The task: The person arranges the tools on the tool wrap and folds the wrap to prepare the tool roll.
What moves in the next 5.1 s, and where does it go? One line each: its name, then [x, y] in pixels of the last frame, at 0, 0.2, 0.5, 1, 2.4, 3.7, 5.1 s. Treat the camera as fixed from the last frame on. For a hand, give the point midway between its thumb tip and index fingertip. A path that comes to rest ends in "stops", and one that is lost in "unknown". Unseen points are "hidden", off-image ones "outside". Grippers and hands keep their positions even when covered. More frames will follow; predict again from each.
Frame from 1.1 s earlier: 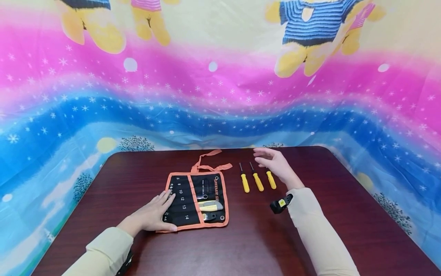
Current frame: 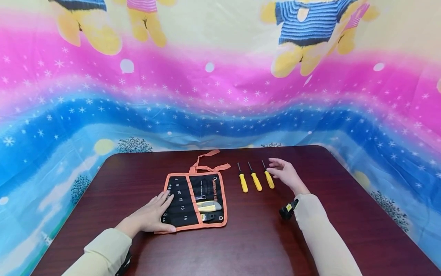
yellow-handled screwdriver: [268, 176] [268, 176] [268, 176] [268, 175] [262, 164] [226, 173] [215, 190]
right hand: [270, 164] [271, 167] [271, 171] [270, 176] [268, 169] [236, 178] [224, 191]

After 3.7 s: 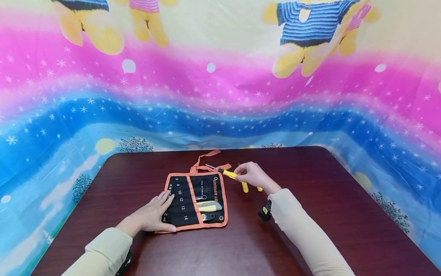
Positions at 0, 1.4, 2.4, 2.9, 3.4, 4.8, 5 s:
yellow-handled screwdriver: [227, 173] [215, 190] [206, 189] [203, 190] stops
right hand: [236, 178] [224, 191] [215, 188] [213, 188] [211, 188] [228, 160] [239, 158]

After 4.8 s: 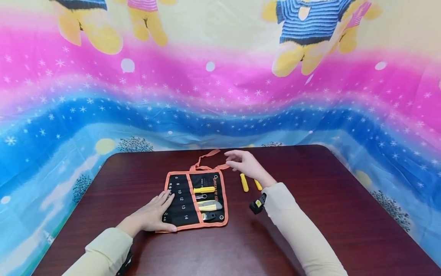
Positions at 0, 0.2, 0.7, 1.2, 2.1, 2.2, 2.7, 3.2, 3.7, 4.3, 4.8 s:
yellow-handled screwdriver: [258, 183] [258, 183] [258, 183] [258, 183] [256, 177] [256, 177] [253, 169] [243, 166] [226, 171] [217, 180] [210, 183]
right hand: [228, 159] [239, 157] [257, 164] [259, 175] [260, 180] [261, 179] [260, 173] [250, 170] [235, 175] [225, 182] [218, 182]

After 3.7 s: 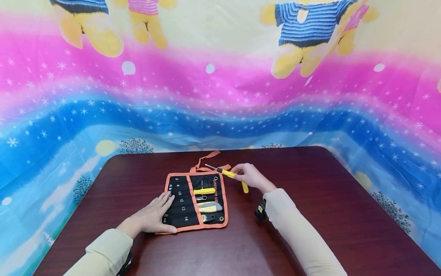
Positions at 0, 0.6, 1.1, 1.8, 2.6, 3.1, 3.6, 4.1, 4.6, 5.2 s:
yellow-handled screwdriver: [226, 172] [216, 181] [210, 184] [202, 184] stops
right hand: [235, 176] [225, 183] [218, 183] [210, 182] [207, 183] [209, 175] [224, 166] [239, 169] [245, 174] [245, 179]

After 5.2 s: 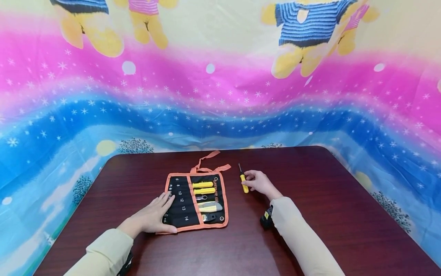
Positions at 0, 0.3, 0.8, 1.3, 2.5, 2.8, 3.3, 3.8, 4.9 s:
yellow-handled screwdriver: [243, 179] [244, 180] [244, 179] [243, 175] [220, 166] [214, 171] [212, 178] [210, 179] [203, 178]
right hand: [245, 179] [245, 181] [246, 182] [248, 180] [229, 171] [223, 175] [221, 180] [219, 180] [213, 175]

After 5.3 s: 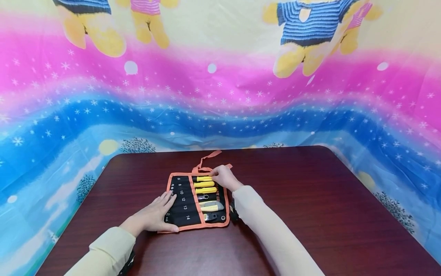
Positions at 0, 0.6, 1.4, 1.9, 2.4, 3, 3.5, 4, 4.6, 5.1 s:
black tool wrap with orange trim: [196, 201] [196, 201] [196, 201] [196, 201] [195, 200] [195, 193] stops
right hand: [212, 177] [209, 176] [216, 179] [224, 224] [227, 223] [226, 202] [224, 184] [223, 184] [220, 183] [217, 196]

